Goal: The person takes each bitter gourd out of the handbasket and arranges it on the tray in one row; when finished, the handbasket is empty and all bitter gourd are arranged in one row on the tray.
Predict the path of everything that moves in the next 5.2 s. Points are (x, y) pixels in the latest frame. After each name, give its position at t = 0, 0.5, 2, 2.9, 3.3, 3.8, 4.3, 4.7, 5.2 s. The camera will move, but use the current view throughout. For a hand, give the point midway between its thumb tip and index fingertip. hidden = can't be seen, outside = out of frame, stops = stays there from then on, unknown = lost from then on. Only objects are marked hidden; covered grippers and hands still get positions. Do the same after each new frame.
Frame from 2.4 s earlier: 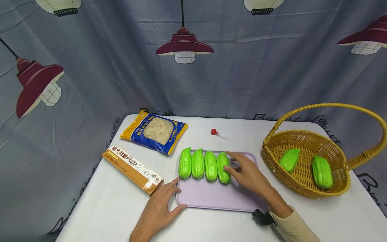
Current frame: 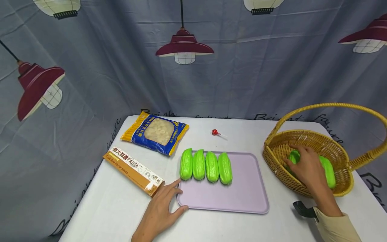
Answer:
green bitter gourd: (294, 158) (293, 159) (280, 157) (255, 162) (245, 166) (239, 167) stops
right hand: (293, 154) (296, 157) (282, 146) (255, 152) (246, 156) (241, 157) (240, 158) (243, 155) (253, 155)

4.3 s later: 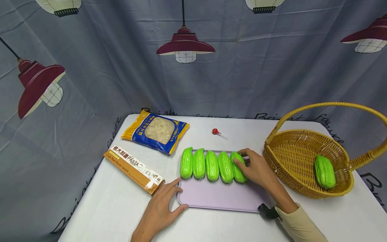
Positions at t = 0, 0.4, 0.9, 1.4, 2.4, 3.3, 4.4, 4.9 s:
green bitter gourd: (325, 172) (325, 172) (325, 172) (325, 172) hidden (324, 170) (314, 172) (310, 168)
right hand: (240, 157) (243, 155) (253, 154) (269, 153) (303, 160) (325, 163) (316, 168) (314, 165)

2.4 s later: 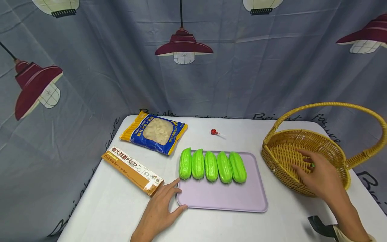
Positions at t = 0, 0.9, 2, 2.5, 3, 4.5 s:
green bitter gourd: hidden (321, 169) (311, 171) (308, 168) (302, 159) (257, 168)
right hand: (300, 159) (322, 162) (314, 167) (311, 164) (305, 158) (259, 170)

